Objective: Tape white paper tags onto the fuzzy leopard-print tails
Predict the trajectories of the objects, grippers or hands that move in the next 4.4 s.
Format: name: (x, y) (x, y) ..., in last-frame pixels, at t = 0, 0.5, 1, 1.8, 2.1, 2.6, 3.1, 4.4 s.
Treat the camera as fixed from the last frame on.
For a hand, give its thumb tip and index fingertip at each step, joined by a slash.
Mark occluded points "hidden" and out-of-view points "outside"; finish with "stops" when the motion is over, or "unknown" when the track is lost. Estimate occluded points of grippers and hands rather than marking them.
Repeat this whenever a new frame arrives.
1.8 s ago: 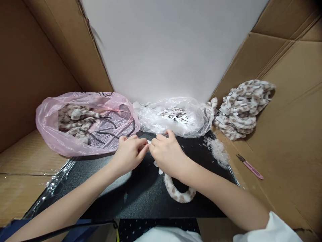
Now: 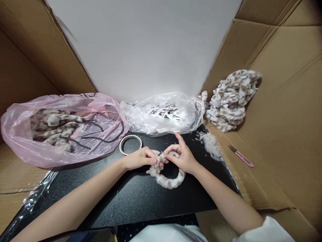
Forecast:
fuzzy leopard-print loop with tag: (169, 171) (166, 172) (167, 164) (167, 167) (165, 162) (170, 163) (176, 164) (175, 166)
strip of white tape: hidden hidden (192, 160) (168, 165) (165, 161) (164, 166) hidden (166, 157)
left hand: (159, 162)/(162, 168) (160, 158)/(161, 165) (162, 154)/(155, 151) (164, 158)/(163, 158) (163, 153)/(160, 155) (165, 165)/(166, 162) stops
right hand: (166, 156)/(171, 132) (164, 156)/(171, 133) (185, 141)/(183, 148) (162, 158)/(168, 164) (163, 159)/(169, 156) (169, 145)/(166, 150) (172, 146)/(166, 158) (167, 161)/(163, 155)

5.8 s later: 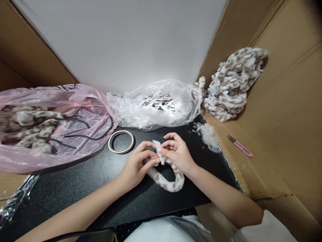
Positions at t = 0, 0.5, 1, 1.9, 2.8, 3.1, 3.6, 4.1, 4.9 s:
fuzzy leopard-print loop with tag: (167, 175) (164, 176) (160, 176) (159, 177) (156, 175) (165, 166) (166, 165) (167, 163) (168, 166)
strip of white tape: (159, 151) (158, 152) (155, 153) (149, 161) (152, 164) (152, 161) (153, 156) (154, 151) hidden
left hand: (158, 158)/(159, 161) (158, 161)/(155, 166) (158, 159)/(153, 162) (158, 159)/(151, 159) (155, 161)/(154, 160) (150, 162)/(155, 161) (151, 164)/(156, 165) (152, 164)/(157, 166) (154, 169)/(158, 168)
right hand: (157, 151)/(165, 139) (158, 155)/(165, 144) (157, 159)/(161, 151) (157, 159)/(158, 158) (164, 157)/(162, 146) (163, 144)/(154, 161) (164, 145)/(157, 155) (164, 143)/(155, 155) (157, 150)/(157, 160)

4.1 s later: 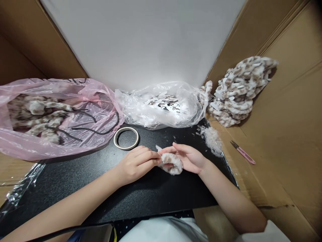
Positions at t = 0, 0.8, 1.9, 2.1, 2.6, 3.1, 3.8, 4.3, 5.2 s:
fuzzy leopard-print loop with tag: (171, 163) (173, 165) (171, 165) (169, 163) (169, 161) (163, 165) (159, 172) (159, 174) (167, 176)
strip of white tape: (159, 150) hidden (165, 157) (164, 160) (163, 158) (163, 156) (161, 158) (159, 159) (164, 156)
left hand: (156, 162)/(162, 164) (158, 167)/(162, 167) (160, 165)/(164, 165) (159, 165)/(165, 163) (158, 165)/(163, 164) (159, 159)/(159, 156) (159, 159)/(156, 159) (160, 158)/(157, 154) (158, 157)/(160, 156)
right hand: (169, 143)/(160, 153) (163, 149)/(161, 158) (161, 157)/(169, 149) (162, 155)/(169, 153) (163, 163)/(172, 154) (161, 157)/(169, 153) (164, 158)/(164, 160) (162, 159)/(163, 160) (161, 164)/(165, 144)

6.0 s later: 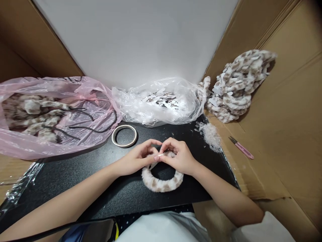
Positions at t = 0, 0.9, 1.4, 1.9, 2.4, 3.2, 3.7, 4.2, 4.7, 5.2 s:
fuzzy leopard-print loop with tag: (163, 173) (160, 161) (164, 157) (166, 164) (163, 166) (163, 162) (163, 162) (162, 164) (163, 163) (162, 160)
pink thread snips: (241, 148) (241, 148) (238, 143) (216, 147) (171, 155) (170, 149) (171, 146) (170, 144) (173, 144) (166, 147)
left hand: (160, 157)/(163, 148) (158, 143)/(156, 141) (163, 153)/(162, 144) (161, 154)/(162, 147) (162, 153)/(159, 143) (160, 156)/(156, 148) (160, 156)/(154, 148) (159, 152)/(156, 145) (160, 153)/(153, 144) (160, 153)/(160, 145)
right hand: (158, 159)/(162, 153) (224, 139)/(226, 136) (236, 143)/(237, 143) unknown

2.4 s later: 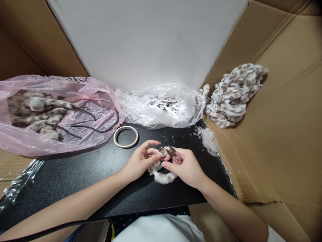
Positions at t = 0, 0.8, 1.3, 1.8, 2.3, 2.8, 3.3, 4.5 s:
pink thread snips: (174, 157) (172, 150) (173, 147) (172, 146) (175, 146) (169, 148) (169, 153) (168, 156)
left hand: (163, 154)/(160, 145) (161, 157)/(157, 150) (161, 157)/(156, 149) (161, 154)/(157, 147) (161, 155)/(154, 146) (161, 155)/(161, 147) (162, 158)/(164, 151) (162, 159)/(163, 152)
right hand: (166, 162)/(171, 161) (161, 155)/(165, 157) (159, 154)/(164, 154) (158, 157)/(165, 150) (162, 154)/(170, 150) (170, 149)/(168, 156) (167, 157)/(169, 158) (162, 157)/(170, 163)

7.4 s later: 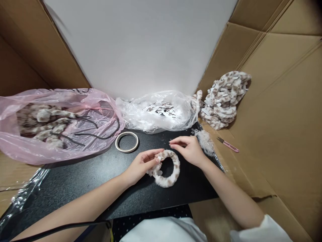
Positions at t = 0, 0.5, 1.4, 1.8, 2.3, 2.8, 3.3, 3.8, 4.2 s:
fuzzy leopard-print loop with tag: (166, 168) (162, 171) (161, 169) (161, 169) (162, 170) (159, 166) (159, 161) (158, 166) (158, 163)
strip of white tape: hidden hidden (157, 159) (157, 158) (157, 159) (158, 156) (164, 147) (165, 155) hidden
left hand: (162, 159)/(163, 152) (161, 160)/(156, 160) (160, 161)/(158, 161) (160, 160)/(156, 161) (160, 162)/(157, 160) (157, 160)/(156, 153) (153, 146)/(156, 157) (153, 146)/(152, 160) (153, 149)/(146, 161)
right hand: (173, 145)/(170, 145) (160, 158)/(162, 159) (159, 160)/(159, 159) (159, 161)/(162, 162) (160, 161)/(162, 163) (161, 158)/(163, 153) (166, 145)/(169, 147) (162, 148)/(164, 161) (164, 147)/(173, 154)

